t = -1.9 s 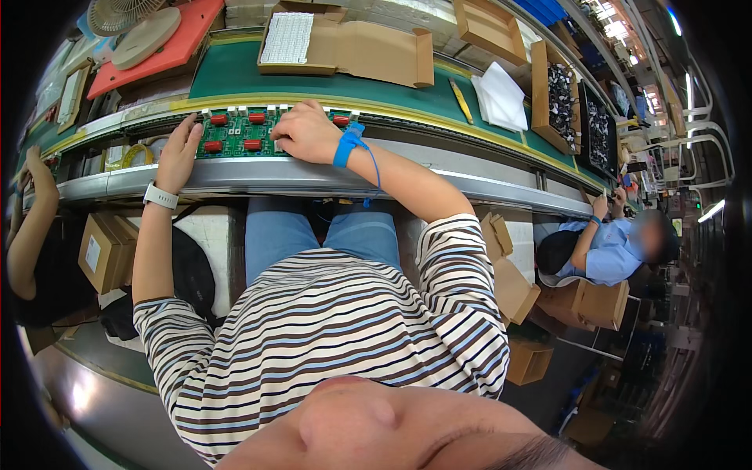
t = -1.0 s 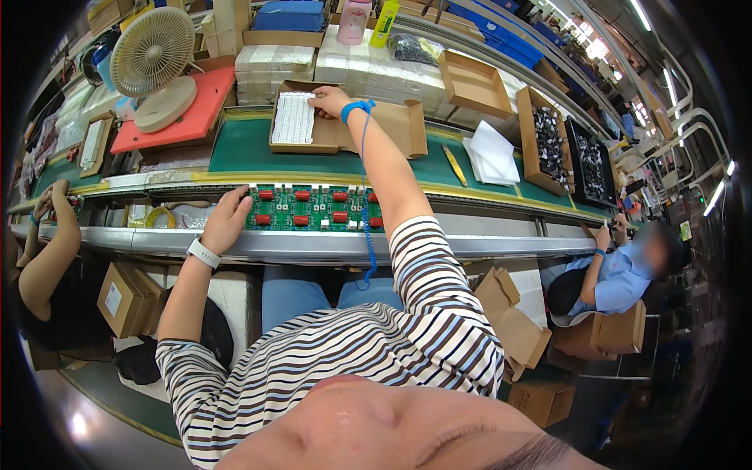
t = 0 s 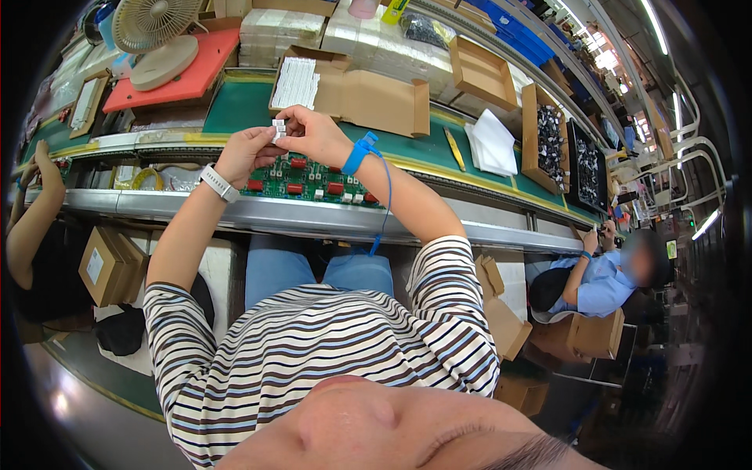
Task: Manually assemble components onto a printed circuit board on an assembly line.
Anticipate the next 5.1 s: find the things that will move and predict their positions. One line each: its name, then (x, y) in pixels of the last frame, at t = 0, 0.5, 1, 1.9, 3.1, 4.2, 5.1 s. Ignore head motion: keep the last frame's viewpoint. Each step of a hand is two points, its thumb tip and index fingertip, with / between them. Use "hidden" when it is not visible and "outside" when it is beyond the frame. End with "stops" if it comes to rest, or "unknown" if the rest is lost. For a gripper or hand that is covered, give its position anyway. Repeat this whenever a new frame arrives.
bunch of small white connectors: (278, 129) (284, 162) (278, 177) hidden (314, 173) hidden hidden
left hand: (271, 128)/(281, 132) (263, 160)/(267, 161) (263, 182)/(263, 176) (266, 186)/(267, 180) (234, 177)/(239, 170) (233, 179)/(239, 158) (237, 170)/(239, 156)
right hand: (281, 142)/(280, 120) (280, 170)/(278, 162) (279, 188)/(283, 181) (280, 189)/(286, 182) (310, 184)/(305, 174) (309, 190)/(313, 184) (307, 191)/(313, 186)

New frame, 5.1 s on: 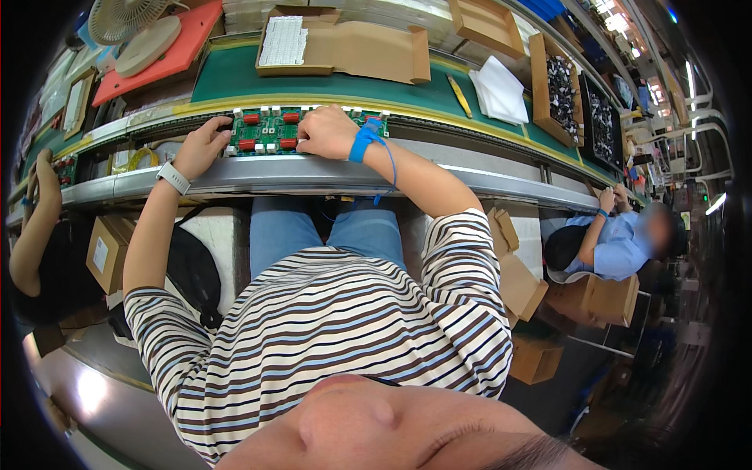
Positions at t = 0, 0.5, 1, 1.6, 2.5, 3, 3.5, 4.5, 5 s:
green circuit board with red capacitors: (307, 132) (328, 131) (454, 144) (555, 170) hidden hidden hidden hidden hidden
green circuit board with red capacitors: hidden hidden hidden hidden (84, 156) (84, 156) (102, 158) (149, 148) (214, 136)
left hand: (228, 134)/(230, 121) (244, 120)/(249, 120) (381, 137)/(383, 128) (325, 68)/(323, 67) (286, 59)/(267, 39) (234, 63)/(211, 44) (90, 164)/(87, 164) (128, 161)/(128, 160) (192, 155)/(190, 150)
right hand: (302, 147)/(308, 142) (303, 150)/(312, 140) (367, 163)/(380, 151) (518, 160)/(521, 163) (347, 100)/(347, 88) (355, 95)/(356, 88) (369, 86)/(370, 84) (296, 56)/(305, 37) (298, 60)/(301, 40)

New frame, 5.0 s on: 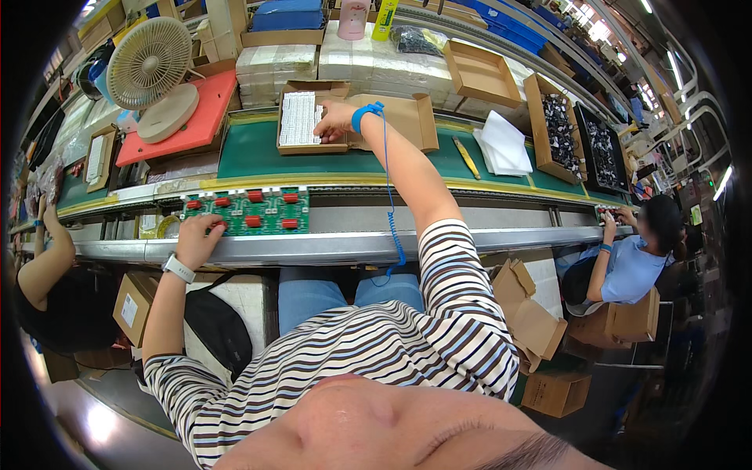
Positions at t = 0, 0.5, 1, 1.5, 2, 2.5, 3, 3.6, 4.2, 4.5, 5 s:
green circuit board with red capacitors: (243, 213) (272, 210) (282, 207) (297, 210) stops
bunch of small white connectors: (320, 120) (318, 118) (317, 117) (325, 109) (325, 166) (352, 193) (367, 211) (364, 212) (339, 196) hidden hidden
left hand: (221, 228)/(219, 222) (252, 231)/(248, 219) (264, 234)/(259, 219) (291, 203)/(285, 181) (318, 168)/(328, 171) (329, 198)/(329, 198) (332, 214)/(335, 209) (329, 220)/(328, 211) (315, 211)/(319, 203) (294, 206)/(299, 200) (294, 218)/(293, 213)
right hand: (314, 134)/(314, 113) (309, 121)/(316, 112) (310, 122)/(317, 109) (324, 117)/(324, 100) (324, 179)/(330, 149) (345, 201)/(344, 193) (359, 222)/(365, 212) (358, 220)/(360, 214) (334, 209)/(337, 200) (321, 219)/(324, 213) (322, 224)/(325, 216)

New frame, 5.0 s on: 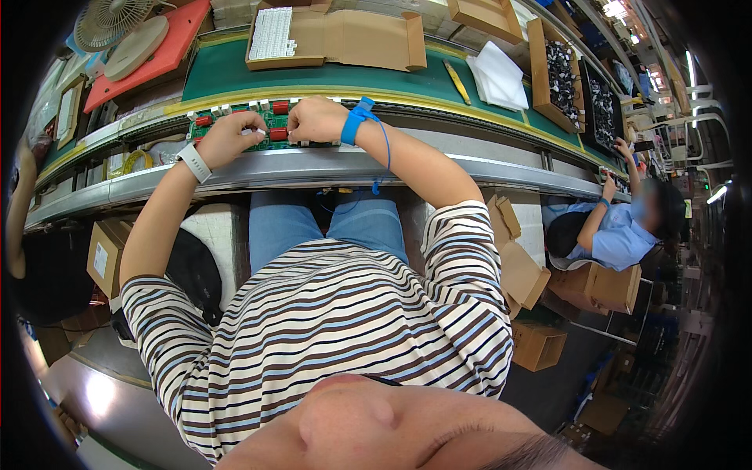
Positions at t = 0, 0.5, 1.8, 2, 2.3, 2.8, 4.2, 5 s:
green circuit board with red capacitors: (263, 125) (264, 125) (260, 126) (262, 126) (260, 126) (261, 125) (264, 129) (300, 123)
bunch of small white connectors: hidden hidden hidden (280, 110) (258, 123) hidden hidden hidden
left hand: (261, 136)/(261, 130) (261, 141)/(261, 133) (227, 125)/(231, 123) (224, 129)/(230, 121) (219, 139)/(226, 120) (220, 145)/(232, 120) (197, 131)/(189, 119) (230, 133)/(222, 114)
right hand: (292, 141)/(296, 134) (292, 143)/(296, 135) (289, 135)/(294, 127) (274, 117)/(269, 111) (251, 131)/(252, 123) (254, 137)/(250, 127) (292, 42)/(295, 43) (294, 39)/(294, 41)

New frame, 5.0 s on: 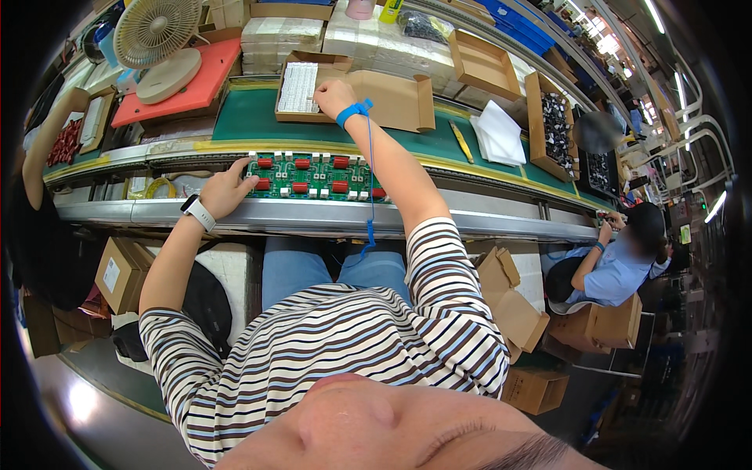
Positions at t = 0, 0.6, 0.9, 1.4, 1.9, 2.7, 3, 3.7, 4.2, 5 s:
green circuit board with red capacitors: (320, 176) (318, 176) (318, 176) (310, 174) (320, 178) (320, 178) (320, 178) (319, 172) (320, 173) (352, 180)
small white connectors: (316, 102) (302, 105) (292, 187) (440, 200) (384, 215) (308, 184) (279, 173) (277, 188) (277, 191) hidden
left hand: (254, 178)/(247, 159) (256, 162)/(246, 140) (296, 191)/(298, 178) (239, 186)/(228, 156) (313, 216)/(314, 198) (303, 212)/(310, 211) (249, 185)/(254, 175) (246, 189)/(247, 183) (248, 195)/(249, 186) (265, 165)/(271, 158)
right hand: (316, 95)/(315, 96) (304, 103)/(304, 102) (304, 188)/(309, 183) (438, 209)/(439, 195) (387, 223)/(385, 205) (309, 222)/(302, 204) (281, 181)/(277, 171) (278, 184)/(278, 181) (277, 187)/(277, 183) (260, 231)/(261, 218)

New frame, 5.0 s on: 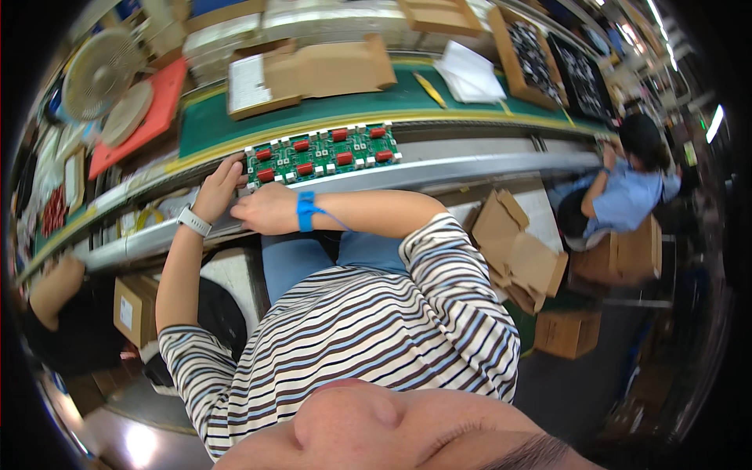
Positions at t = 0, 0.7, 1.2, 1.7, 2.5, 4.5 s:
green circuit board with red capacitors: (322, 155) (498, 139) (552, 141) stops
left hand: (236, 164)/(243, 156) (326, 136)/(326, 133) (322, 123)/(321, 122) (318, 137)/(318, 133) (317, 144)/(319, 141) (333, 151)/(327, 147)
right hand: (246, 228)/(245, 216) (443, 152)/(446, 155) (390, 123)/(394, 123) (312, 169)/(315, 167) (310, 178)/(309, 177) (326, 181)/(312, 173)

